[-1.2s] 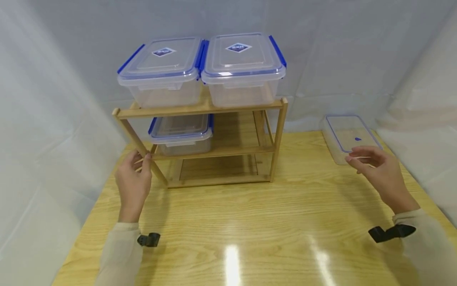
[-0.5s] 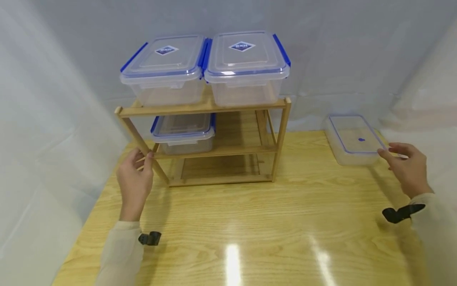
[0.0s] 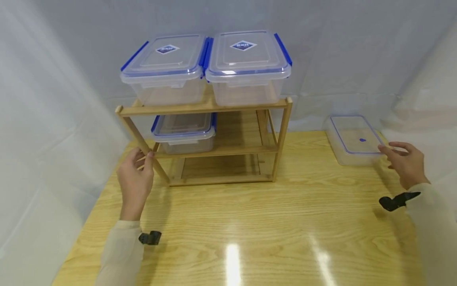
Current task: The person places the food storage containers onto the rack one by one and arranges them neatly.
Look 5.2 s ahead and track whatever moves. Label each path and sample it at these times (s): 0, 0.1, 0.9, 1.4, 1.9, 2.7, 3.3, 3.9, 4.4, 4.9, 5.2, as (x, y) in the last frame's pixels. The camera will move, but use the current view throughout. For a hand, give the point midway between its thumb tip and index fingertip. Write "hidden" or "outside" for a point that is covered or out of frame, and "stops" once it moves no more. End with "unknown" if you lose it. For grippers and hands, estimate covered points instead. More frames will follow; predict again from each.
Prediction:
clear food container with thin blue rim and blue valve: (355, 140) (355, 140) (351, 139) (346, 140) (343, 140) (340, 142) (339, 144) (338, 149) (338, 163) (326, 180) (322, 188)
right hand: (371, 145) (370, 145) (363, 143) (356, 146) (354, 145) (350, 149) (349, 152) (352, 160) (356, 176) (349, 193) (346, 201)

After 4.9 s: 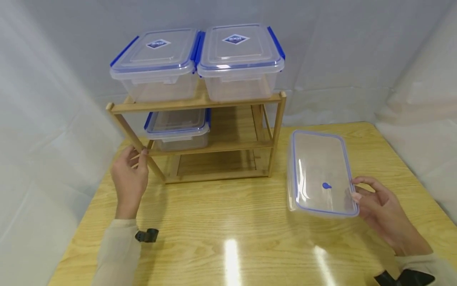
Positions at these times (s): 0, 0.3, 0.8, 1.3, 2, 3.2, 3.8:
clear food container with thin blue rim and blue valve: (321, 174) (317, 182) (296, 192) (263, 183) (246, 152) (241, 139) (240, 133)
right hand: (344, 187) (341, 195) (323, 201) (291, 189) (271, 159) (261, 147) (258, 138)

